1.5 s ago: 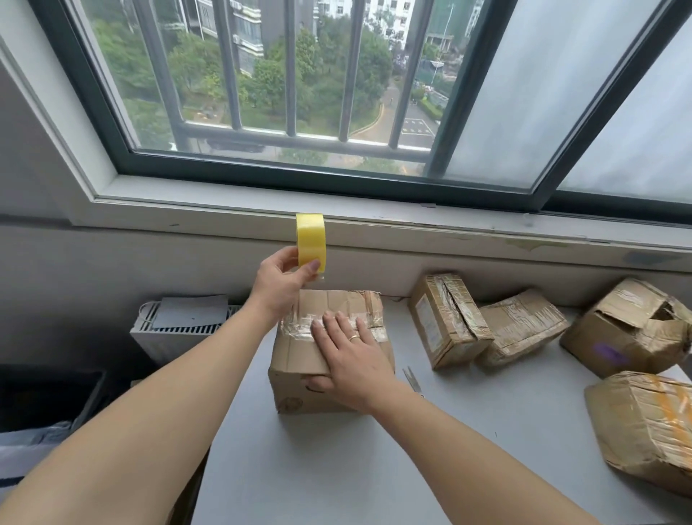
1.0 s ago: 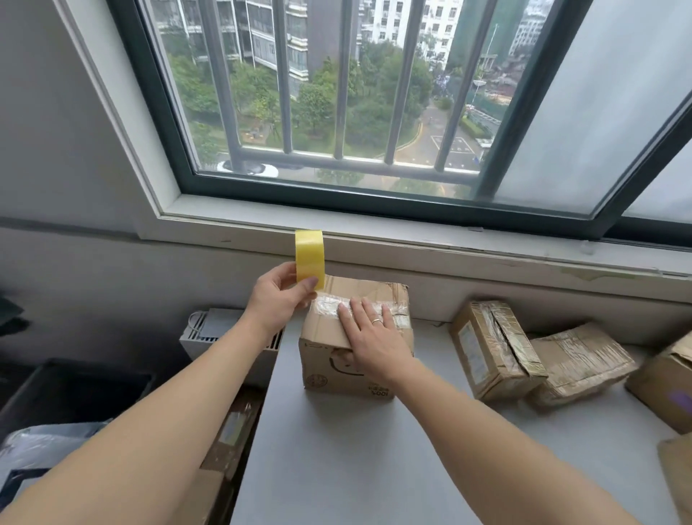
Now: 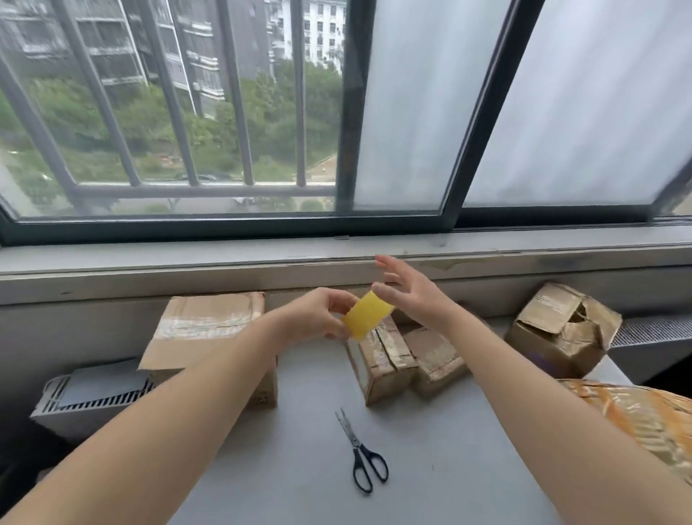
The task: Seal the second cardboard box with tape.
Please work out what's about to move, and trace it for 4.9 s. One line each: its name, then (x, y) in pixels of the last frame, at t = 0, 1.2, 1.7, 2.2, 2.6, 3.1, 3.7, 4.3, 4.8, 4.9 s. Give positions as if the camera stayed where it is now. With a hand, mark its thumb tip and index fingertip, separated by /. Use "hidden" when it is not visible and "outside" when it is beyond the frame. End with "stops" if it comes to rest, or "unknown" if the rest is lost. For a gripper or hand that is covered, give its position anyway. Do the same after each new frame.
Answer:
yellow roll of clear tape: (368, 313) (458, 325) (458, 339) (486, 359) (498, 377) (495, 360) (503, 369) (511, 385) (501, 386) (500, 386)
small narrow cardboard box with white label: (381, 359) (381, 359) (381, 359) (381, 359) (377, 349) (393, 364) (397, 376) stops
left hand: (349, 337)/(367, 314) (416, 305)/(417, 299) (411, 300)/(411, 300) (395, 366)/(396, 352) (403, 360)/(399, 353) (406, 325)/(402, 327) (403, 353)/(406, 354) (417, 407)/(429, 403) (433, 423)/(437, 398) (432, 423)/(436, 392)
right hand: (368, 288)/(372, 259) (425, 315)/(424, 314) (426, 306)/(427, 320) (453, 329)/(457, 342) (464, 342)/(468, 357) (462, 324)/(467, 340) (469, 330)/(477, 346) (476, 344)/(486, 362) (464, 350)/(471, 366) (463, 349)/(469, 366)

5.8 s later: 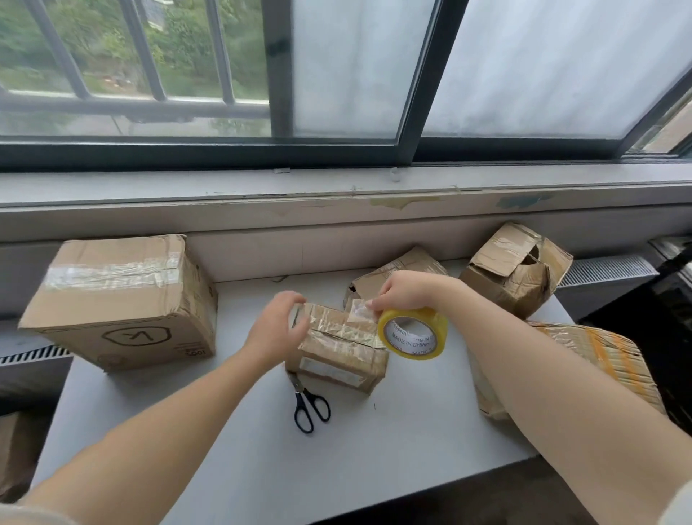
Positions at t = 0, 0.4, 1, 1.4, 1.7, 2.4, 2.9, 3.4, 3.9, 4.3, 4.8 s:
yellow roll of clear tape: (412, 331) (367, 332) (358, 338) (357, 338) (362, 338) (362, 335) (359, 335) (377, 337) (400, 343) (460, 357) (448, 365)
left hand: (307, 314)/(305, 298) (296, 318)/(304, 295) (294, 318)/(305, 297) (305, 309)/(304, 295) (304, 316)/(304, 298) (307, 312)/(310, 301) (316, 308)/(313, 304) (315, 306)/(313, 309) stops
right hand: (365, 305)/(378, 322) (322, 314)/(342, 316) (320, 318)/(337, 317) (318, 316)/(335, 314) (320, 317)/(340, 315) (317, 315)/(338, 322) (317, 315)/(352, 317) (335, 320)/(376, 327) (356, 322)/(393, 325) (413, 336)/(453, 345) (410, 342)/(443, 350)

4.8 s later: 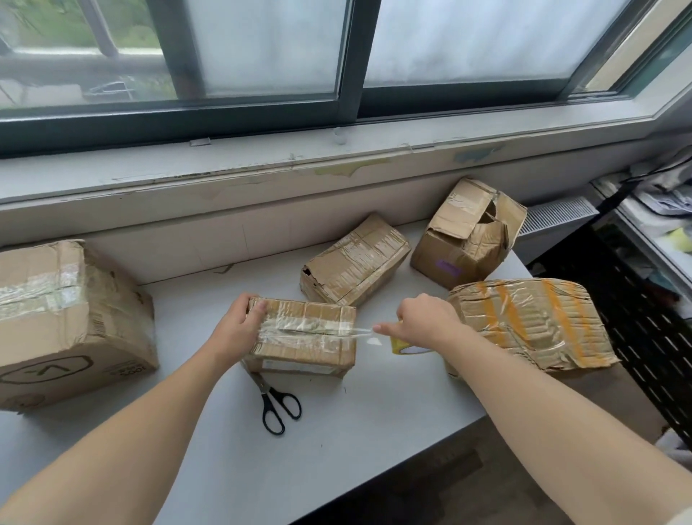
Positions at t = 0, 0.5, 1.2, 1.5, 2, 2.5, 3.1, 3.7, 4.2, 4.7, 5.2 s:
yellow roll of clear tape: (414, 341) (391, 349) (383, 350) (382, 351) (391, 350) (386, 354) (388, 356) (400, 342) (292, 304) (240, 311) (268, 312)
small narrow cardboard box with white label: (302, 336) (302, 335) (298, 341) (299, 340) (302, 343) (301, 348) (304, 349) (306, 338) (233, 333) (194, 349) (191, 350)
left hand: (265, 299)/(266, 308) (287, 319)/(266, 301) (351, 345)/(327, 300) (376, 352)/(350, 298) (307, 370)/(288, 309) (325, 386)/(312, 329) (367, 384)/(356, 330) (351, 367)/(348, 289) (230, 362)/(214, 285) (177, 385)/(150, 310) (178, 380)/(155, 306)
right hand: (373, 323)/(408, 325) (357, 328)/(392, 338) (350, 327)/(378, 337) (351, 327)/(374, 336) (353, 327)/(386, 337) (350, 328)/(378, 337) (356, 327)/(379, 331) (358, 316)/(392, 328) (246, 303)/(290, 291) (187, 322)/(234, 296) (209, 313)/(262, 298)

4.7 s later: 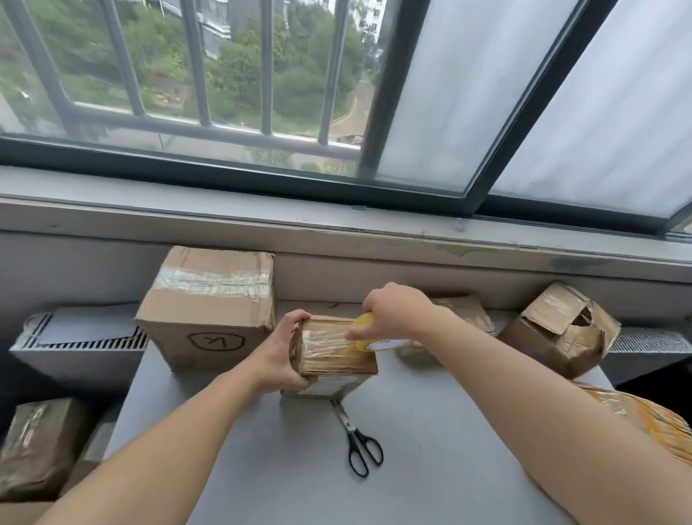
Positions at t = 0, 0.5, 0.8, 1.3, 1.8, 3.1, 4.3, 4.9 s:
yellow roll of clear tape: (382, 334) (403, 342) (420, 323) (430, 336) (425, 346) (415, 358) (408, 326) (401, 333)
small narrow cardboard box with white label: (331, 356) (329, 356) (345, 339) (355, 336) (356, 336) (356, 339) (373, 347) (354, 343)
left hand: (311, 381)/(311, 316) (312, 378)/(315, 314) (331, 358)/(330, 299) (336, 359)/(337, 300) (337, 322)/(336, 299) (390, 351)/(384, 326) (377, 355)/(378, 305) (340, 359)/(343, 304)
right hand: (345, 332)/(377, 322) (359, 330)/(397, 330) (388, 301)/(424, 310) (392, 323)/(429, 324) (391, 330)/(424, 332) (389, 331)/(403, 339) (387, 304)/(406, 317) (369, 324)/(398, 317)

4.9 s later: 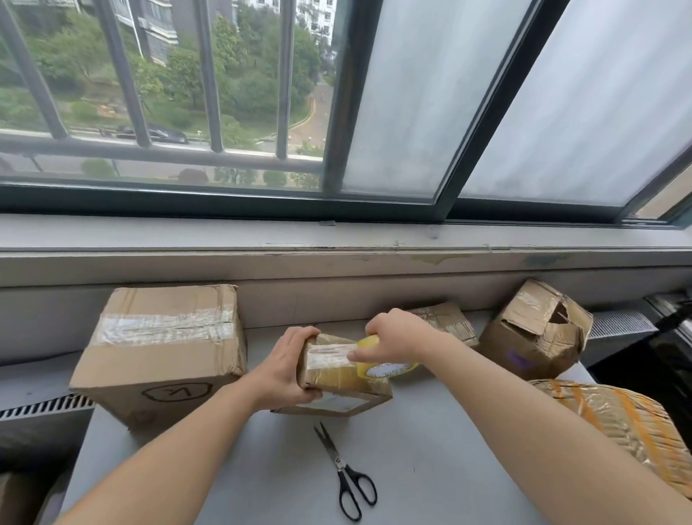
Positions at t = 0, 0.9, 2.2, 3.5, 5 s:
yellow roll of clear tape: (385, 360) (405, 373) (402, 384) (398, 391) (380, 345)
small narrow cardboard box with white label: (335, 375) (325, 380) (325, 377) (324, 386) (317, 368)
left hand: (321, 394)/(319, 332) (299, 410)/(291, 344) (368, 360)/(353, 333) (342, 362)/(316, 347) (321, 385)/(307, 323)
right hand: (349, 354)/(380, 343) (368, 360)/(404, 363) (368, 362)/(399, 372) (365, 365)/(394, 380) (340, 346)/(367, 332)

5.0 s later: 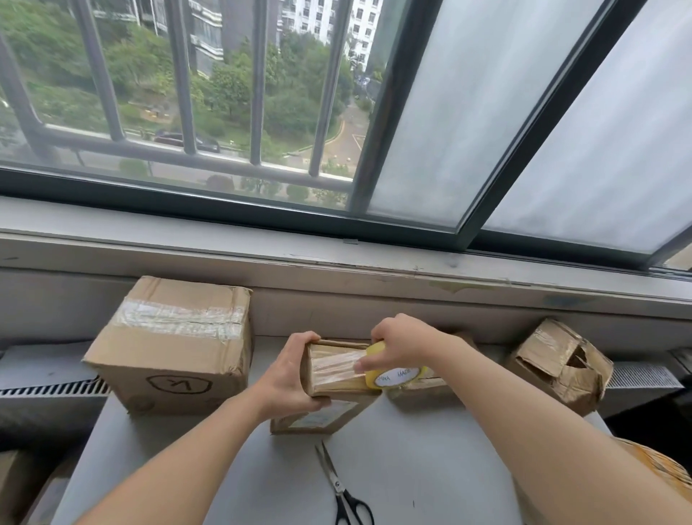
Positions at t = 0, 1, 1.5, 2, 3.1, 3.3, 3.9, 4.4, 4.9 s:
yellow roll of clear tape: (393, 368) (398, 354) (397, 375) (396, 381) (413, 392) (410, 389) (363, 370) (379, 358) (411, 377)
left hand: (330, 402)/(322, 337) (314, 402)/(304, 339) (312, 405)/(305, 341) (318, 363)/(308, 345) (370, 398)/(357, 337) (343, 409)/(354, 339) (312, 414)/(315, 342) (298, 420)/(296, 356) (289, 422)/(292, 357)
right hand: (352, 365)/(380, 354) (358, 348)/(389, 345) (359, 363)/(391, 363) (358, 363)/(388, 369) (382, 366)/(408, 380) (379, 366)/(409, 379) (343, 362)/(366, 364) (349, 361)/(385, 352) (373, 369)/(409, 368)

